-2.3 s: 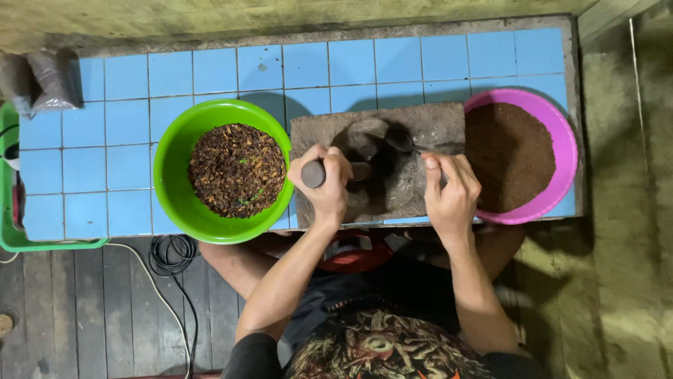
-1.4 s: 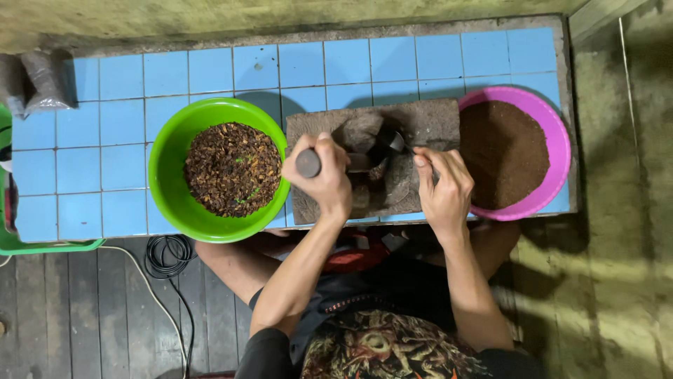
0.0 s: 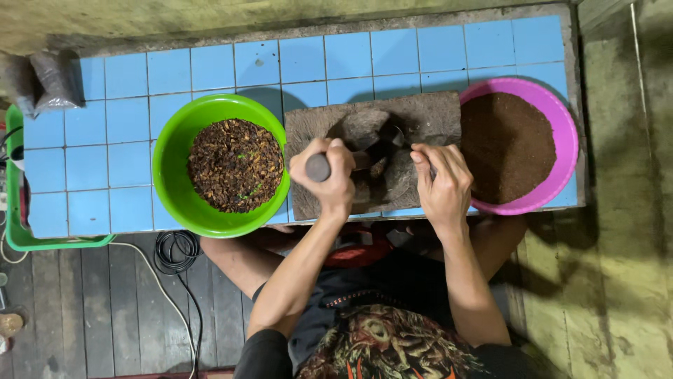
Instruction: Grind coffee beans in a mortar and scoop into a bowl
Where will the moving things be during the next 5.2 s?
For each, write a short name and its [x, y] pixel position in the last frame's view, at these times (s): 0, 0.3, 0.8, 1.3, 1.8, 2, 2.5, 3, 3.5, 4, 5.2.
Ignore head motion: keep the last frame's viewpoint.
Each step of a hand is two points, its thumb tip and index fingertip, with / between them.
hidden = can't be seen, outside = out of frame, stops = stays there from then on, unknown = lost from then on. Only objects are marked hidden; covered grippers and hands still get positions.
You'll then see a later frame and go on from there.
dark wooden pestle: [341, 164] [328, 183] [331, 170] [338, 164] [339, 165] [333, 159] [349, 159] [347, 159] [332, 159] [341, 163] [351, 159]
left hand: [338, 141]/[345, 167] [324, 158]/[332, 188] [326, 142]/[334, 175] [332, 139]/[341, 167] [334, 136]/[343, 164] [325, 131]/[334, 161] [340, 130]/[355, 157] [337, 136]/[352, 162] [332, 133]/[336, 167] [341, 135]/[345, 166] [346, 130]/[357, 156]

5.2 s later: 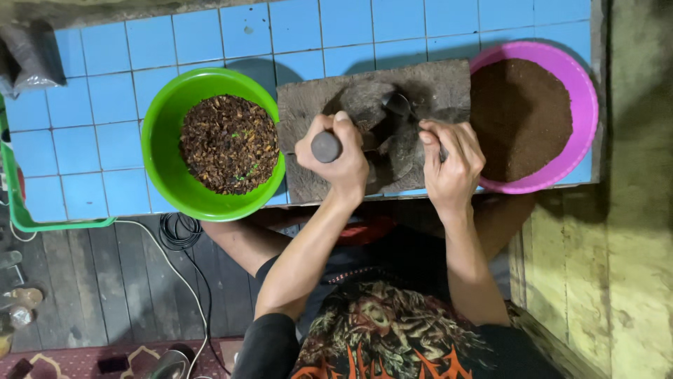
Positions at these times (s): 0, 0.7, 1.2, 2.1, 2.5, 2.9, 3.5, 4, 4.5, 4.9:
dark wooden pestle: [346, 143] [361, 147] [344, 140] [358, 148] [332, 138] [372, 139] [351, 132] [348, 157] [347, 139] [359, 139]
left hand: [340, 112]/[353, 140] [359, 120]/[359, 150] [356, 116]/[341, 147] [360, 123]/[357, 153] [343, 97]/[338, 141] [394, 118]/[384, 140] [344, 103]/[352, 132] [347, 126]/[357, 159] [356, 104]/[348, 141] [375, 113]/[364, 143]

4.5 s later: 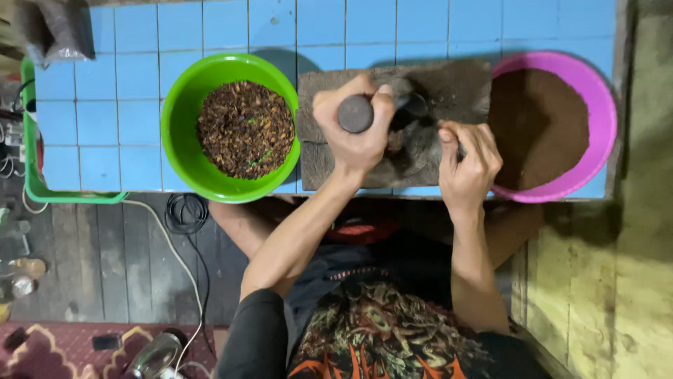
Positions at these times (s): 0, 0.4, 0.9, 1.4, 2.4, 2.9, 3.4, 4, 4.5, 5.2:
dark wooden pestle: [372, 119] [381, 123] [366, 117] [377, 110] [385, 123] [367, 128] [379, 125] [374, 128] [377, 117] [375, 123]
left hand: [384, 85]/[373, 120] [399, 99]/[385, 128] [373, 71]/[369, 114] [391, 75]/[373, 108] [393, 94]/[393, 119] [377, 94]/[375, 126] [390, 95]/[387, 124] [380, 100]/[377, 127] [398, 95]/[383, 122] [390, 102]/[375, 128]

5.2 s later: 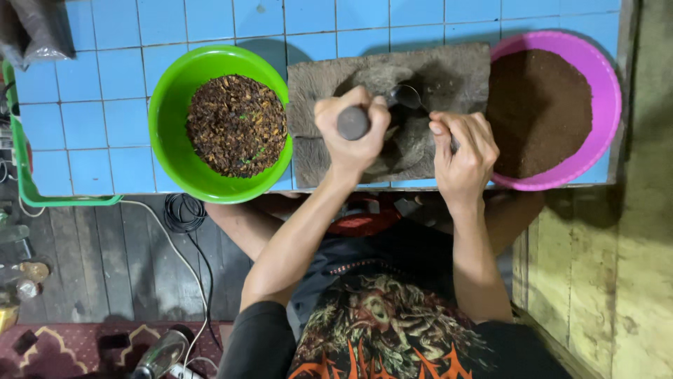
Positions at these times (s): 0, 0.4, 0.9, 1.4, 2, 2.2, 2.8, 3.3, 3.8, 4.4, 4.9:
dark wooden pestle: [367, 122] [345, 122] [358, 120] [365, 137] [295, 132] [275, 138] [273, 138] [282, 138] stops
metal spoon: [428, 114] [431, 120] [430, 117] [432, 118] [412, 126] [405, 138] [411, 121] [401, 142] [411, 134] [417, 130] [399, 137]
left hand: [382, 98]/[367, 127] [345, 85]/[340, 122] [363, 89]/[357, 122] [371, 113]/[359, 143] [219, 108]/[228, 142] [199, 125]/[214, 152] [194, 136]/[208, 154] [198, 141]/[212, 159] stops
right hand: [433, 123]/[431, 119] [436, 129]/[433, 121] [433, 125]/[430, 122] [439, 123]/[434, 123] [406, 132]/[401, 126] [407, 149]/[404, 146] [412, 127]/[408, 127] [420, 135]/[404, 149] [431, 125]/[415, 139] [440, 119]/[423, 134] [411, 120]/[404, 133]

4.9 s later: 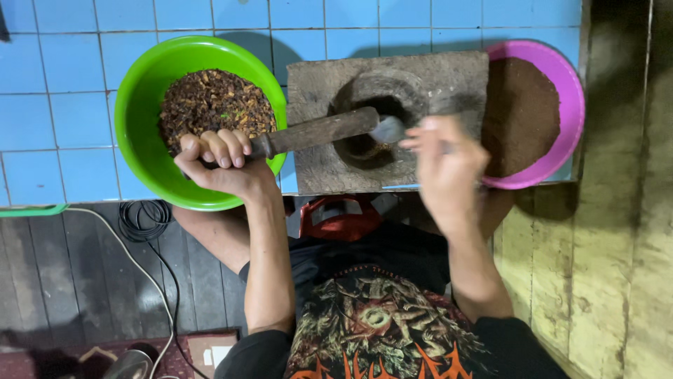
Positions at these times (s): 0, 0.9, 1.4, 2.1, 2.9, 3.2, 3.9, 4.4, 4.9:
metal spoon: [416, 139] [414, 125] [402, 131] [405, 124] [419, 128] [407, 126] [414, 123] [415, 133] [405, 124]
right hand: [432, 123]/[421, 135] [418, 129]/[413, 126] [402, 142]/[393, 140] [408, 133]/[398, 128] [425, 135]/[421, 135] [412, 136]/[409, 134] [416, 132]/[410, 131] [417, 137]/[413, 138] [402, 126]/[398, 127]

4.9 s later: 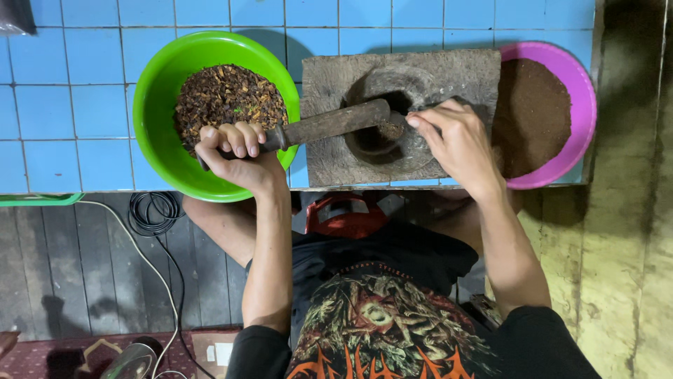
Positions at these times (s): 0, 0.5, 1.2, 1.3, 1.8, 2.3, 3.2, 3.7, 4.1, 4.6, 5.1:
dark wooden pestle: [296, 133] [294, 132] [296, 131] [296, 131] [299, 132] [351, 113] [417, 114] [423, 99] [415, 107] [418, 105] [408, 101]
metal spoon: [416, 119] [423, 119] [419, 119] [419, 118] [470, 104] [495, 101] [500, 91] [501, 97] stops
left hand: [211, 132]/[221, 154] [208, 131]/[219, 151] [210, 130]/[221, 151] [210, 130]/[220, 152] [215, 135]/[227, 157] [309, 81]/[306, 117] [433, 91]/[433, 113] [444, 52]/[416, 92] [435, 76]/[426, 101] [438, 72]/[430, 103] [412, 44]/[404, 86]
right hand: [413, 121]/[410, 122] [424, 121]/[419, 123] [414, 118]/[412, 120] [417, 122]/[413, 121] [487, 108]/[484, 110] [521, 116]/[509, 106] [541, 110]/[511, 97] [535, 122]/[530, 108] [534, 121]/[524, 112] stops

